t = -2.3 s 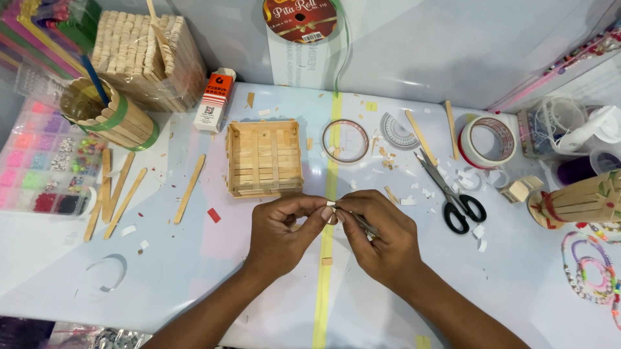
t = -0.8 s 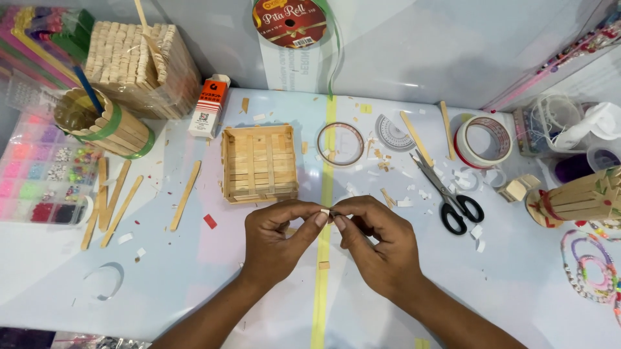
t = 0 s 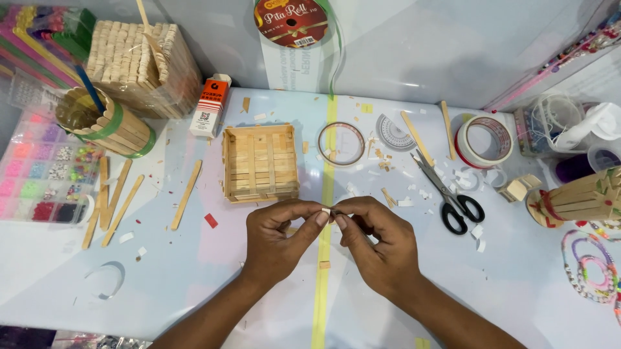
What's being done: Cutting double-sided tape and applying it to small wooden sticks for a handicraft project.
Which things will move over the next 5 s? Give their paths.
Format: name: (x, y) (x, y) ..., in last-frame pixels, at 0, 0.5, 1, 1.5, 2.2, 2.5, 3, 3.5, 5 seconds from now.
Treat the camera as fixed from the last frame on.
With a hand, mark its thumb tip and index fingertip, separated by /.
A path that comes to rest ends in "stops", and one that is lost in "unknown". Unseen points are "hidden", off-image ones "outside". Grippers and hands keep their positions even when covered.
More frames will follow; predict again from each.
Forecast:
slim metal craft knife: (353, 221) (353, 220) (354, 223) (352, 222) (353, 222) (353, 223) (359, 232) stops

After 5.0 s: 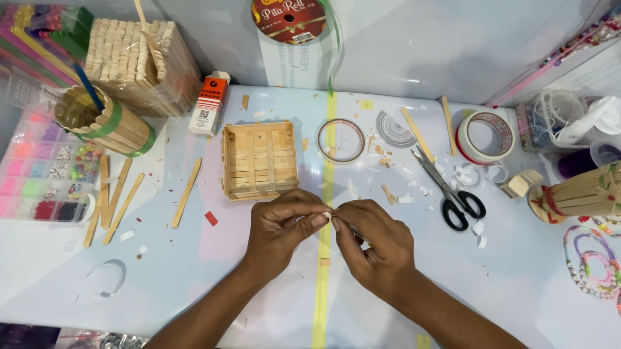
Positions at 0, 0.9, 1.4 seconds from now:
small wooden piece with white double-sided tape: (327, 215) (324, 201) (325, 206)
left hand: (324, 219)/(329, 212) (317, 206)/(324, 192) (319, 206)/(331, 198)
right hand: (340, 219)/(336, 218) (339, 213)/(335, 209) (338, 204)/(330, 206)

